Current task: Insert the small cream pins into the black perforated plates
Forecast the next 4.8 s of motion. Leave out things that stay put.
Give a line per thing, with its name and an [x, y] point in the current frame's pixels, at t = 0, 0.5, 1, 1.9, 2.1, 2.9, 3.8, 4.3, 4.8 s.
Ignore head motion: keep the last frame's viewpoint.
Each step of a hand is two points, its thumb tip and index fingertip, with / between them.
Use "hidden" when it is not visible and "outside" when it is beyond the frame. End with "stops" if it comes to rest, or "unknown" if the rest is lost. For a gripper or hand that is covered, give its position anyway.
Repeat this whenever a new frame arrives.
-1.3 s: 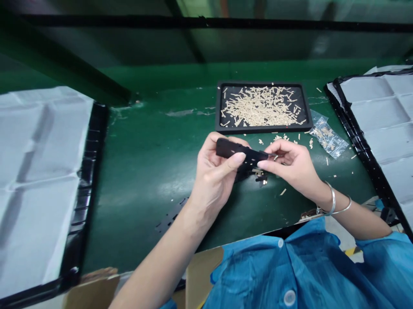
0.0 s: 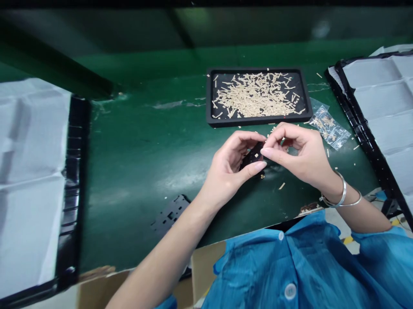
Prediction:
black perforated plate: [252, 158] [254, 158] [252, 165] [256, 170] [261, 170] [251, 166] [274, 39] stops
left hand: [269, 165]/[263, 143] [271, 167]/[262, 142] [255, 164]/[265, 123] [252, 151]/[263, 144] [255, 153]/[262, 148] [248, 149]/[257, 136] [225, 127]/[217, 113] [232, 130]/[229, 120] [260, 167]/[258, 165]
right hand: [259, 150]/[267, 155] [256, 151]/[267, 156] [257, 151]/[259, 152] [254, 155]/[273, 161] [259, 150]/[273, 156] [260, 149]/[268, 159] [289, 68]/[287, 60] [259, 164]/[260, 167] [265, 149]/[269, 150]

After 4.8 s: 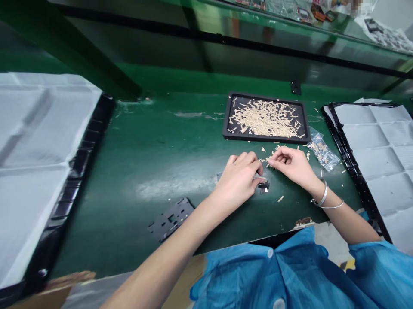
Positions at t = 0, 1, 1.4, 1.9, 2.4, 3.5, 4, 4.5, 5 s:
small black and gold insert: hidden [263, 182] [266, 166] stops
left hand: [262, 179]/[260, 178] [258, 162]/[259, 164] [267, 167]/[263, 171] [268, 170]/[262, 177] [267, 171]/[261, 179] [272, 170]/[269, 175] [270, 167]/[267, 170] [268, 168]/[264, 175] [264, 170]/[265, 177]
right hand: [269, 164]/[272, 165] [267, 179]/[267, 181] [262, 168]/[268, 170] [264, 173]/[269, 172] [261, 173]/[268, 172] [264, 166]/[273, 166] [270, 164]/[265, 166] [268, 167]/[265, 170] [270, 166]/[270, 174]

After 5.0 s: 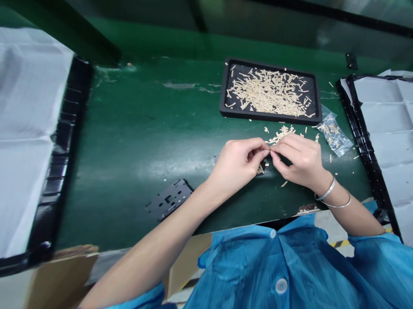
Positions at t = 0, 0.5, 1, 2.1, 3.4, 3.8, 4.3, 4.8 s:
black perforated plate: hidden hidden hidden hidden hidden hidden [240, 155] [244, 140]
small black and gold insert: [270, 149] [271, 142] [273, 141] [271, 142] [272, 152] [276, 147] [282, 144] [281, 146]
left hand: [266, 153]/[267, 160] [273, 147]/[271, 150] [275, 147]/[273, 148] [274, 144]/[270, 152] [277, 149]/[264, 162] [281, 152]/[266, 152] [247, 162]/[239, 148] [259, 142]/[249, 142]
right hand: [273, 148]/[273, 157] [292, 131]/[284, 135] [278, 141]/[278, 145] [275, 144]/[272, 146] [276, 153]/[275, 160] [274, 152]/[279, 154] [277, 145]/[284, 147] [276, 147]/[284, 149]

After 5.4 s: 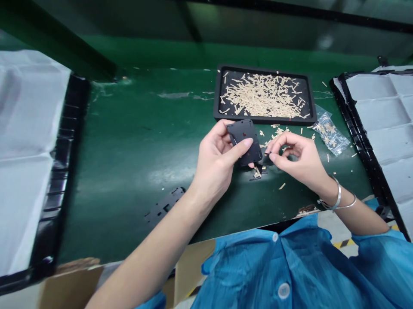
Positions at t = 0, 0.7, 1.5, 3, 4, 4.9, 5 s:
left hand: [258, 140]/[243, 134] [260, 142]/[247, 136] [262, 142]/[246, 138] [262, 148]/[245, 141] [256, 144]/[238, 139] stops
right hand: [271, 158]/[274, 158] [270, 160]/[274, 163] [267, 162]/[273, 161] [264, 160]/[270, 161] [268, 158]/[271, 162] [261, 160]/[268, 162] [262, 160]/[269, 162]

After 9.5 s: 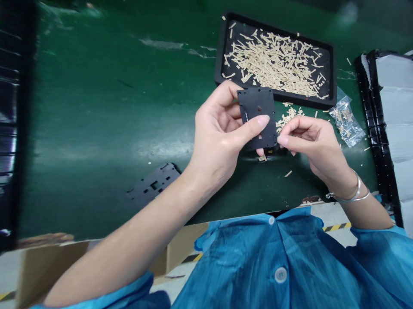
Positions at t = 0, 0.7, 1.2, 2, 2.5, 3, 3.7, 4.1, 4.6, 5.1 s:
black perforated plate: [257, 118] [259, 120] [257, 116] [259, 117] [260, 117] [267, 120] [281, 142] stops
left hand: [275, 120]/[253, 111] [275, 123]/[254, 111] [275, 116]/[250, 109] [278, 114]/[249, 108] [275, 119]/[250, 107] [280, 123]/[256, 112] [287, 135]/[291, 125] [298, 141]/[296, 135] [289, 147]/[290, 127] [286, 154]/[283, 124]
right hand: [274, 140]/[282, 143] [272, 141]/[281, 144] [273, 136]/[277, 134] [273, 138]/[284, 141] [275, 140]/[283, 143] [277, 143]/[284, 146] [285, 139]/[290, 146] [289, 131]/[294, 134] [288, 134]/[298, 140] [286, 138]/[296, 146]

